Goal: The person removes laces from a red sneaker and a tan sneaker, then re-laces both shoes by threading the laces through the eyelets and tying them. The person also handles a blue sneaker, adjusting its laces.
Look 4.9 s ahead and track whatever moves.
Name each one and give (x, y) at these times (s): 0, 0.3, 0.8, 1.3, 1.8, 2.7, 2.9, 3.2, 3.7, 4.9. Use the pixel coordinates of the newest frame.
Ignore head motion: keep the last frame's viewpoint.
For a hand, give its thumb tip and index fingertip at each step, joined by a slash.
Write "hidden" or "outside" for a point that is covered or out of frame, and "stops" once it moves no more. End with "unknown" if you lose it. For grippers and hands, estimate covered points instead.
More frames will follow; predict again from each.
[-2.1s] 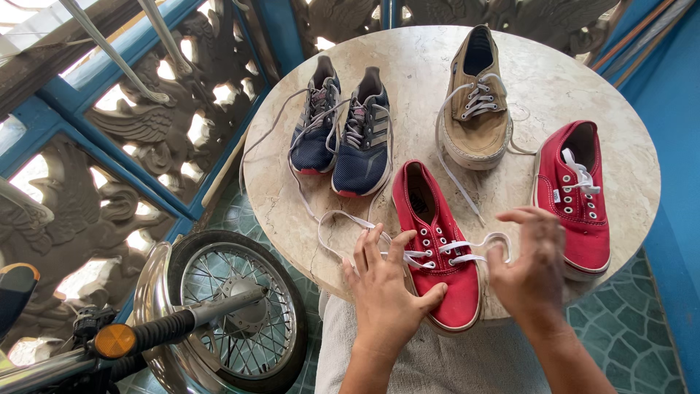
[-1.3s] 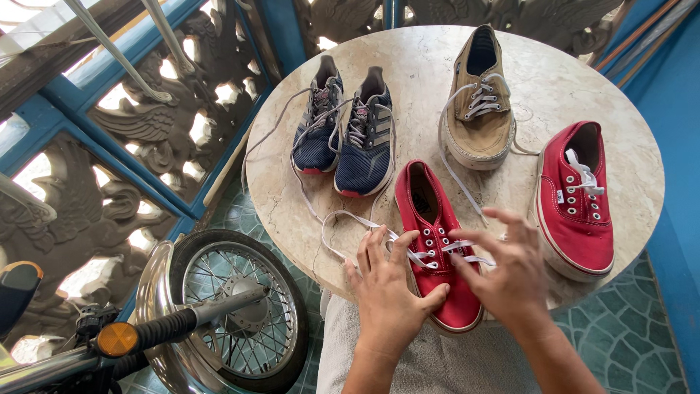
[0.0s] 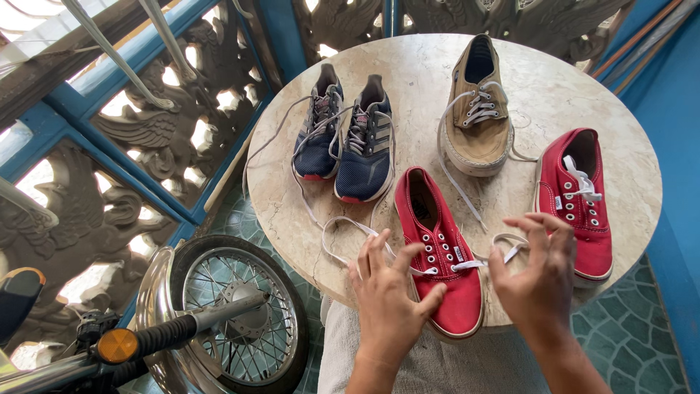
white shoelace: (476, 262) (455, 266) (403, 262) (390, 246) (403, 249) (387, 239) (407, 241) (371, 246) (321, 268) (430, 241)
left hand: (445, 288)/(419, 245) (426, 264)/(419, 264) (366, 240)/(359, 218) (354, 229)/(349, 230) (397, 247)/(393, 245) (387, 235)/(377, 239) (425, 263)/(405, 246) (361, 232)/(381, 244) (215, 259)/(238, 269) (370, 220)/(384, 195)
right hand: (496, 251)/(513, 229) (427, 320)/(436, 300) (421, 328)/(435, 304) (421, 329)/(433, 305) (421, 329)/(434, 305) (420, 329)/(433, 305) (420, 330)/(434, 303) (419, 330)/(433, 304) (421, 329)/(434, 302) (468, 258)/(450, 260)

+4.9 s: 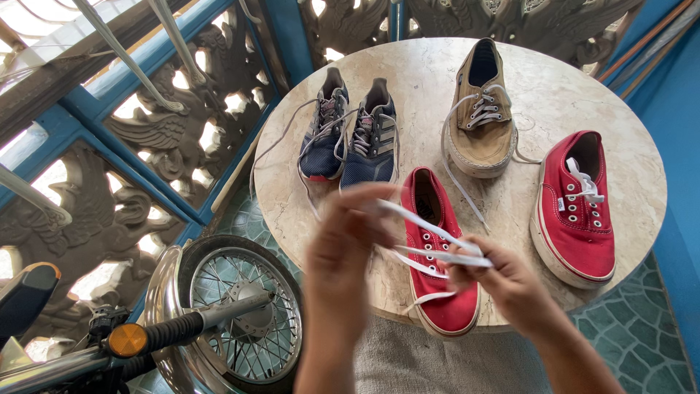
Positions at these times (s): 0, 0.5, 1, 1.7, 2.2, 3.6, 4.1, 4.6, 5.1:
red canvas sneaker: (440, 252) (440, 252) (440, 252) (442, 254) (441, 252) (425, 155) stops
red canvas sneaker: (575, 208) (575, 208) (575, 208) (575, 208) (575, 208) (571, 198) (507, 242) (470, 286) (471, 280)
white shoelace: (432, 241) (476, 219) (425, 202) (444, 178) (420, 207) (419, 131) (421, 126) hidden hidden
white shoelace: (584, 185) (584, 185) (584, 185) (584, 185) (584, 185) (584, 184) (515, 228) (478, 275) (466, 233)
left hand: (373, 219)/(387, 195) (474, 270)/(441, 205) (398, 174)/(421, 182) (422, 199)/(418, 186) (408, 204)/(414, 182) (445, 226)/(423, 162) (494, 232)/(471, 194) (478, 248)/(460, 254) (460, 255)/(453, 231)
right hand: (469, 258)/(452, 260) (531, 187)/(506, 199) (450, 203)/(445, 190) (438, 184)/(441, 181) (425, 200)/(423, 188) (528, 235)/(607, 179) (473, 299)/(539, 232) (486, 292)/(481, 271) (492, 244)/(478, 215)

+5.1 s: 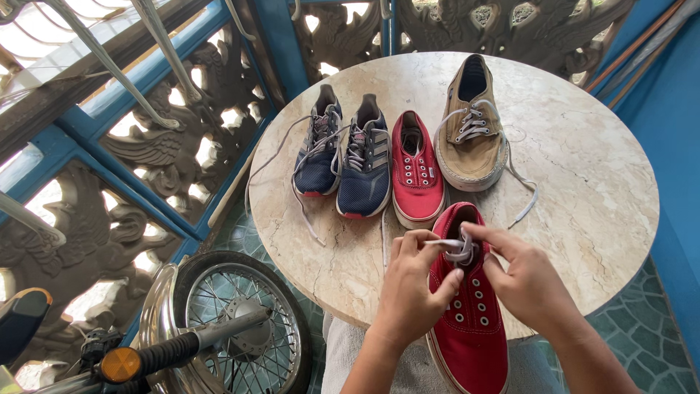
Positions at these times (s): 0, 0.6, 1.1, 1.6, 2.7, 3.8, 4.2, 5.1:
red canvas sneaker: (417, 169) (417, 169) (415, 169) (416, 171) (466, 275) (600, 210) (608, 206) (608, 206)
red canvas sneaker: (466, 298) (469, 297) (449, 315) (412, 319) (414, 282) (542, 204) stops
white shoelace: (459, 250) (462, 261) (437, 277) (404, 295) (401, 247) (545, 176) stops
tan sneaker: (471, 125) (471, 125) (471, 125) (471, 125) (471, 125) (474, 128) (439, 176) (441, 274)
off-white shoelace: (472, 124) (472, 124) (472, 124) (472, 124) (472, 124) (474, 126) (440, 172) (438, 268)
left hand: (455, 272)/(447, 248) (467, 290)/(457, 267) (429, 313)/(422, 294) (386, 329)/(386, 296) (406, 280)/(387, 246) (466, 182)/(467, 173) (448, 237)/(455, 230) (420, 247)/(423, 229)
right hand: (487, 259)/(472, 230) (479, 256)/(470, 236) (390, 224)/(434, 177) (402, 217)/(434, 185) (417, 239)/(453, 223) (572, 169)/(584, 163) (520, 195)/(557, 168) (441, 261)/(445, 250)

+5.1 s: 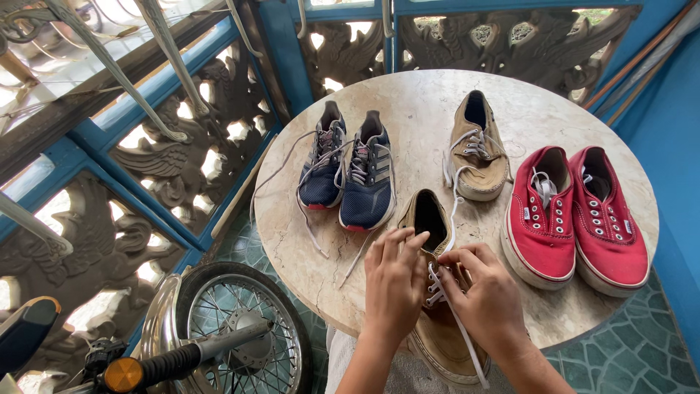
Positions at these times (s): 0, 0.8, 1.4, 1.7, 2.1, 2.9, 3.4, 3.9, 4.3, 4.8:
off-white shoelace: (437, 279) (434, 279) (438, 281) (443, 277) (440, 282) (442, 284) (446, 275) (452, 271) (443, 279) (442, 284)
left hand: (420, 258)/(423, 241) (414, 250)/(417, 255) (422, 254)/(420, 255) (431, 261)/(421, 259) (429, 262)/(420, 259) (428, 264)/(421, 261) (426, 263)/(419, 260) (425, 264)/(420, 261) (428, 268)/(412, 255) (425, 277)/(416, 279)
right hand: (441, 273)/(445, 262) (446, 272)/(452, 256) (451, 262)/(454, 257) (450, 270)/(457, 258) (449, 268)/(458, 259) (451, 269)/(455, 264) (471, 268)/(474, 242) (496, 246)/(503, 245) (440, 299)/(455, 264) (442, 300)/(463, 258)

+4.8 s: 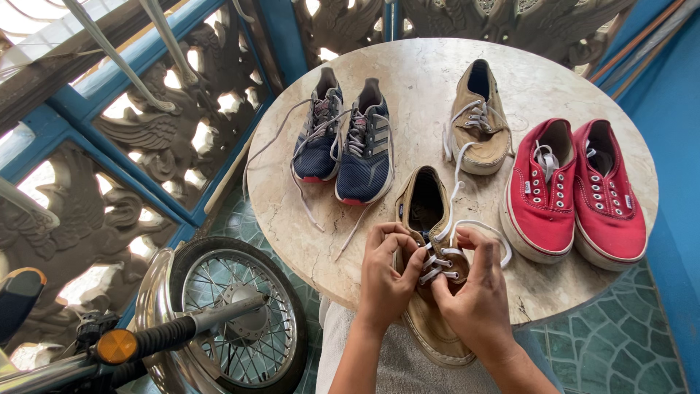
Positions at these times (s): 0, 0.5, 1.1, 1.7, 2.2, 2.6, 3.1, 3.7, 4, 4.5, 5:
off-white shoelace: (441, 257) (447, 257) (446, 258) (445, 260) (446, 258) (440, 259) (443, 264) (441, 257) (429, 265) (437, 259) (437, 257)
left hand: (423, 250)/(414, 252) (438, 257)/(422, 252) (438, 256)/(426, 253) (440, 255)/(432, 257) (443, 259)/(435, 256) (446, 260)/(428, 264) (441, 257)/(422, 270) (439, 269)/(429, 272) (414, 294)/(402, 298) (429, 269)/(420, 271) (438, 256)/(420, 253)

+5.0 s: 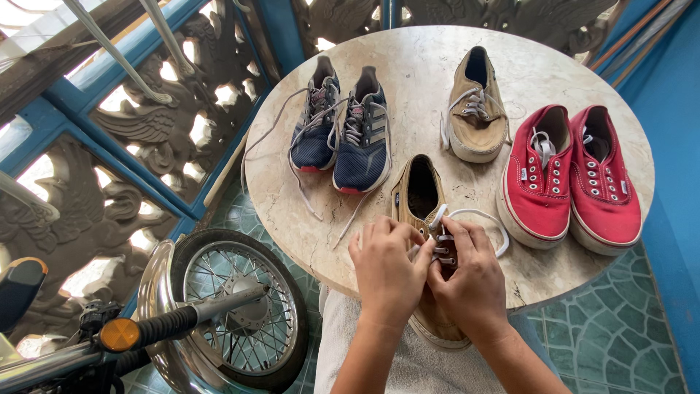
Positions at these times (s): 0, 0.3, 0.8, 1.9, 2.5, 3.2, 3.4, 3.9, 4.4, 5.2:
off-white shoelace: (433, 243) (422, 252) (425, 256) (431, 256) (427, 252) (428, 251) (432, 249) (431, 248) (420, 252) (430, 252)
left hand: (434, 241)/(416, 239) (408, 269)/(399, 273) (432, 245)/(407, 245) (424, 233)/(418, 241) (426, 252)/(400, 220) (412, 255)/(401, 254) (431, 248)/(420, 243) (430, 246)/(413, 240) (395, 244)/(384, 243) (419, 244)/(408, 233)
right hand: (432, 258)/(447, 218) (434, 261)/(448, 220) (432, 259)/(449, 218) (439, 233)/(448, 231) (452, 248)/(453, 232) (441, 261)/(458, 259) stops

